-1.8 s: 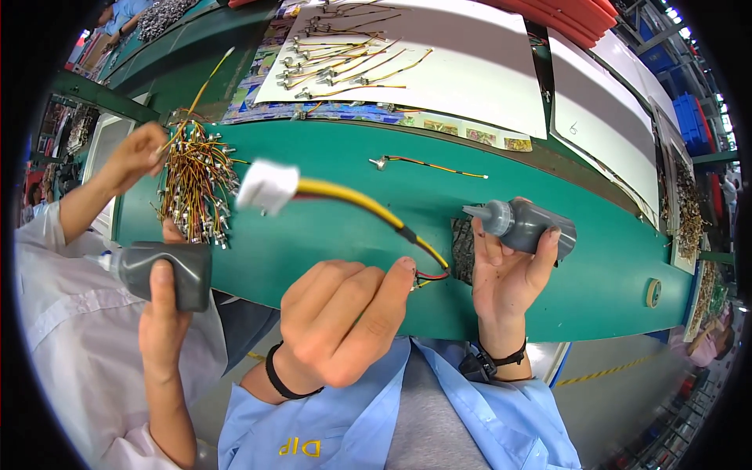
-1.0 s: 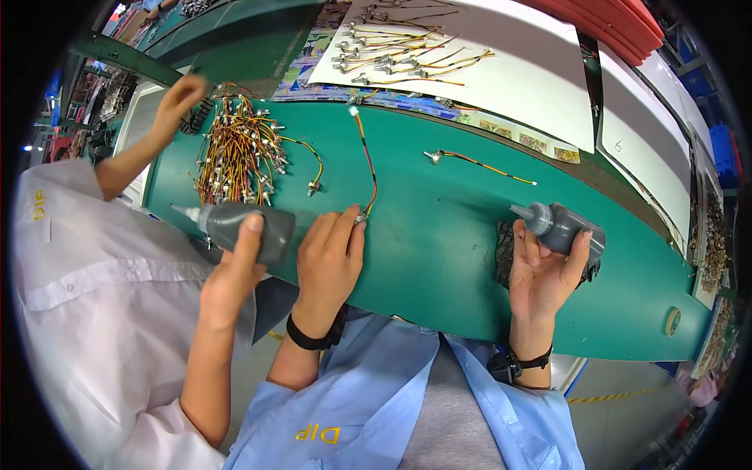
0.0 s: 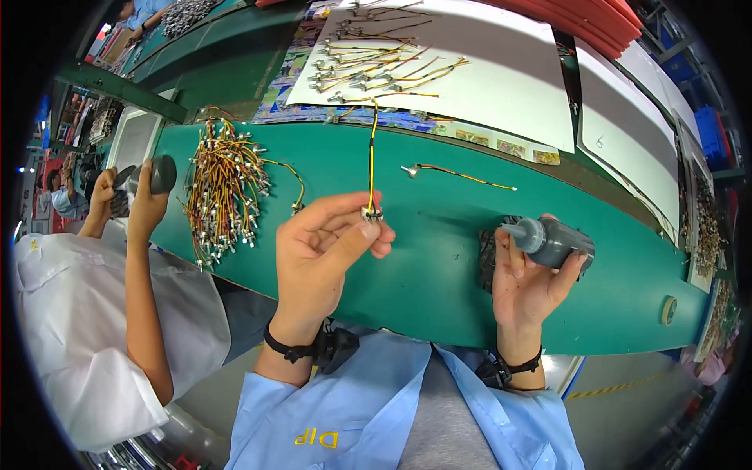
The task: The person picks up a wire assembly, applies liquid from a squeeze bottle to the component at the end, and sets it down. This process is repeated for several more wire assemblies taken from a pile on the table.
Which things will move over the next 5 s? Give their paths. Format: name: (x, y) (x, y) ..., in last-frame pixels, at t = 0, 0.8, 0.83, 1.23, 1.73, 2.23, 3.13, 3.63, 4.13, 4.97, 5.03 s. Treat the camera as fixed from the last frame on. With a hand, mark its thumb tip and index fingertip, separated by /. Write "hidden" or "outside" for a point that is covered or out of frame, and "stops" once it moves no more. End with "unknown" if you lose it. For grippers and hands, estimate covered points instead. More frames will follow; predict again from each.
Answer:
yellow-red wire assembly with potentiometer: (371, 162) (387, 152) (383, 148) (352, 168) (345, 186) (350, 197) stops
yellow-red wire assembly with potentiometer: hidden hidden hidden hidden hidden hidden (246, 205) (244, 212) (264, 182) (437, 225) (443, 216)
dark squeeze bottle with short nozzle: (552, 242) (582, 246) (584, 246) (577, 236) (573, 237) (570, 234) (569, 234) (567, 233) (566, 238) (524, 273) (536, 272)
left hand: (368, 227)/(375, 195) (372, 203)/(383, 178) (367, 196)/(377, 173) (331, 207)/(335, 191) (323, 239)/(319, 232) (327, 245)/(320, 242) (256, 235)/(248, 233) (257, 243)/(245, 236) (278, 249)/(262, 232) (439, 291)/(441, 274) (439, 289)/(440, 270)
right hand: (585, 252)/(546, 217) (607, 270)/(581, 218) (609, 267)/(583, 217) (598, 249)/(576, 211) (596, 244)/(574, 211) (590, 243)/(568, 211) (593, 241)/(569, 211) (592, 239)/(567, 209) (593, 249)/(566, 213) (496, 332)/(512, 226) (544, 314)/(534, 231)

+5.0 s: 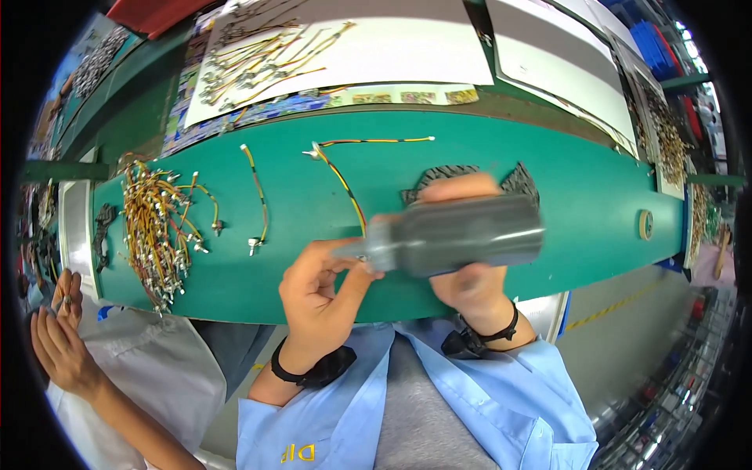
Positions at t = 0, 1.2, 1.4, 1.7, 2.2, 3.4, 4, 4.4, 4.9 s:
yellow-red wire assembly with potentiometer: (349, 194) (319, 176) (349, 191) (356, 196) (354, 208) (338, 213) (335, 214) (338, 212) (340, 210)
dark squeeze bottle with short nozzle: (456, 235) (555, 208) (528, 222) (518, 230) (519, 291) (513, 303) (518, 300) (519, 296) (530, 248)
left hand: (367, 271)/(361, 252) (366, 248)/(355, 224) (375, 260)/(367, 232) (383, 278)/(377, 249) (386, 298)/(375, 268) (384, 291)/(373, 268) (381, 291)/(373, 268) unknown
right hand: (470, 286)/(447, 185) (599, 228)/(553, 184) (578, 230)/(525, 193) (563, 241)/(506, 198) (511, 367)/(522, 241) (475, 378)/(523, 258) (477, 369)/(526, 257) (477, 363)/(528, 252) (569, 279)/(531, 196)

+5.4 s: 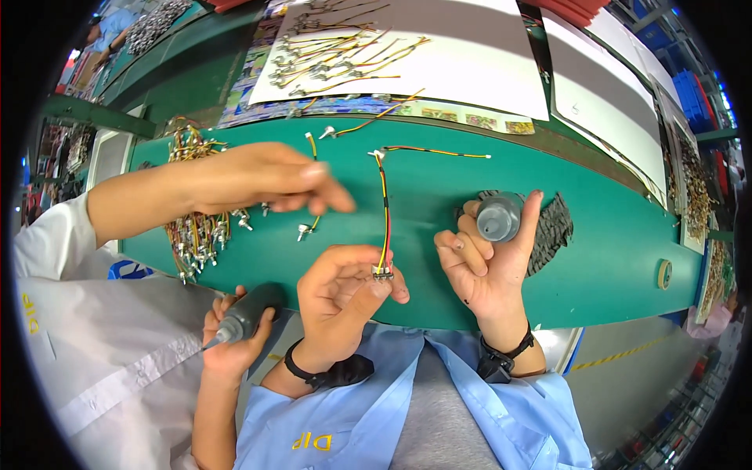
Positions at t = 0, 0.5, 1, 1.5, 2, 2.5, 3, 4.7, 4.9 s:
yellow-red wire assembly with potentiometer: (385, 209) (56, 192) (56, 192) (56, 192) (56, 192) (56, 192) (56, 192) hidden hidden
dark squeeze bottle with short nozzle: (499, 219) (456, 221) (416, 248) (411, 254) (419, 252) (414, 269) (420, 263) (516, 228) (581, 186)
dark squeeze bottle with long nozzle: (247, 315) (247, 315) (247, 315) (247, 315) (281, 291) (289, 287) (299, 273) (323, 281) (337, 282)
left hand: (384, 284)/(383, 253) (351, 277)/(355, 236) (380, 325)/(366, 328) (336, 280)/(282, 247) (351, 263)/(321, 227) (350, 263)/(325, 232) (345, 262)/(323, 230) (360, 285)/(342, 257) (365, 276)/(349, 250)
right hand: (543, 196)/(484, 214) (516, 190)/(453, 219) (469, 191)/(427, 228) (461, 198)/(424, 231) (468, 205)/(427, 234) (467, 217)/(424, 249) (466, 220)/(424, 250) (489, 239)/(512, 209) (562, 200)/(580, 191)

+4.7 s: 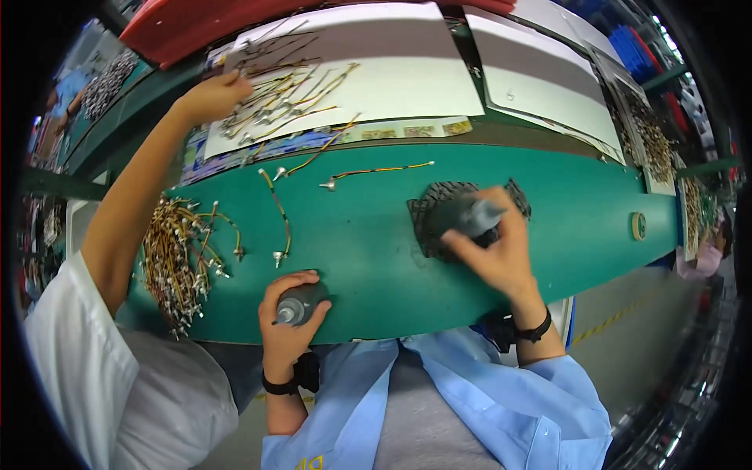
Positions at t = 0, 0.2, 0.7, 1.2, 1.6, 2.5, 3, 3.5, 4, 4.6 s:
yellow-red wire assembly with potentiometer: hidden hidden hidden hidden hidden hidden (202, 254) (168, 254) (138, 244) (357, 196)
dark squeeze bottle with short nozzle: (466, 219) (525, 165) (517, 152) stops
dark squeeze bottle with long nozzle: (297, 304) (302, 305) (328, 297) (403, 330) (455, 320) (452, 251) (463, 216) (466, 214) (469, 216) (521, 245)
left hand: (339, 308)/(315, 284) (342, 299)/(321, 277) (359, 298)/(334, 275) (432, 346)/(414, 312) (469, 346)/(466, 308) (370, 306)/(363, 277) (233, 274)/(224, 272) (192, 291)/(187, 278) (185, 298)/(175, 281) (363, 289)/(362, 263)
right hand: (451, 239)/(468, 205) (517, 186)/(533, 173) (535, 200)/(541, 191) (427, 310)/(386, 293) (477, 281)/(418, 279) (479, 229)/(424, 244) (495, 197)/(447, 211) (499, 195)/(446, 210) (502, 198)/(449, 210) (582, 291)/(500, 200)

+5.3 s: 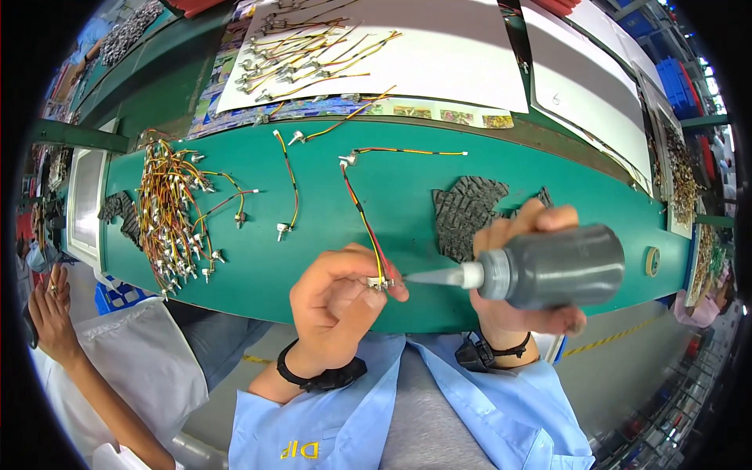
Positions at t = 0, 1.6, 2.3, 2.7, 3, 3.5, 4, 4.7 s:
yellow-red wire assembly with potentiometer: (362, 215) (343, 233) (342, 224) (404, 195) (421, 186) (456, 205) (444, 195) (445, 195)
dark squeeze bottle with long nozzle: (546, 269) (556, 296) (565, 289) (534, 236) (525, 235) (529, 233) (538, 236) (553, 242)
dark gray striped rag: (470, 214) (470, 214) (470, 214) (470, 214) (470, 214) (488, 215) (495, 229) (502, 228)
left hand: (378, 294)/(381, 264) (405, 323)/(398, 297) (397, 309)/(392, 284) (422, 246)/(427, 232) (443, 244)/(445, 230) (453, 261)/(460, 253) (447, 252)/(451, 242) (445, 250)/(449, 241)
right hand: (585, 321)/(536, 212) (569, 343)/(561, 251) (591, 328)/(566, 241) (535, 238)/(545, 216) (508, 233)/(518, 220) (518, 232)/(518, 221) (537, 235)/(538, 221) (568, 235)/(544, 227)

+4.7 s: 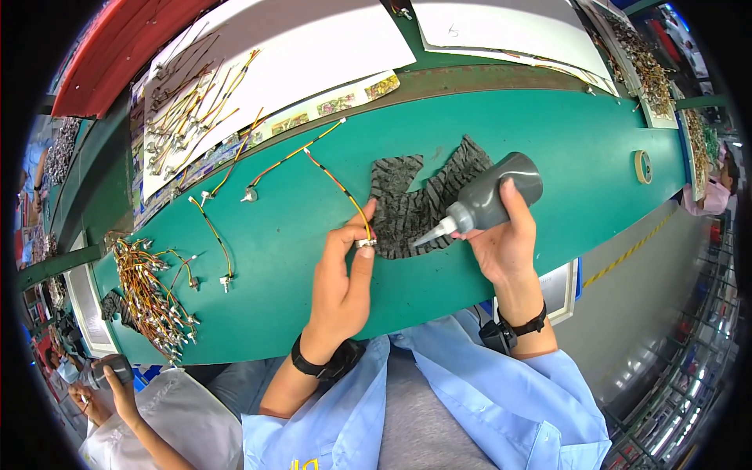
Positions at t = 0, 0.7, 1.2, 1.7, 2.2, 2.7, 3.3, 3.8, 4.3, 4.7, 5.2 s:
yellow-red wire assembly with potentiometer: (347, 193) (228, 269) (218, 293) (221, 295) (228, 292) stops
dark squeeze bottle with long nozzle: (490, 196) (491, 307) (443, 309) (453, 307) (445, 311) (449, 312) (447, 311) (443, 309) (441, 309) (435, 310) (444, 308)
dark gray striped rag: (418, 204) (402, 210) stops
left hand: (368, 249)/(369, 238) (298, 339)/(276, 322) (292, 355)/(268, 340) (292, 358)/(273, 342) (306, 353)/(276, 340) (302, 359)/(278, 342) (310, 356)/(281, 343) (308, 355)/(279, 342) stops
right hand: (504, 182)/(476, 181) (571, 345)/(495, 222) (495, 363)/(431, 245) (514, 350)/(452, 248) (493, 356)/(444, 249) (498, 357)/(448, 249) (487, 364)/(439, 262) (482, 360)/(438, 260) (486, 354)/(441, 252) (476, 374)/(435, 255) (487, 352)/(436, 250)

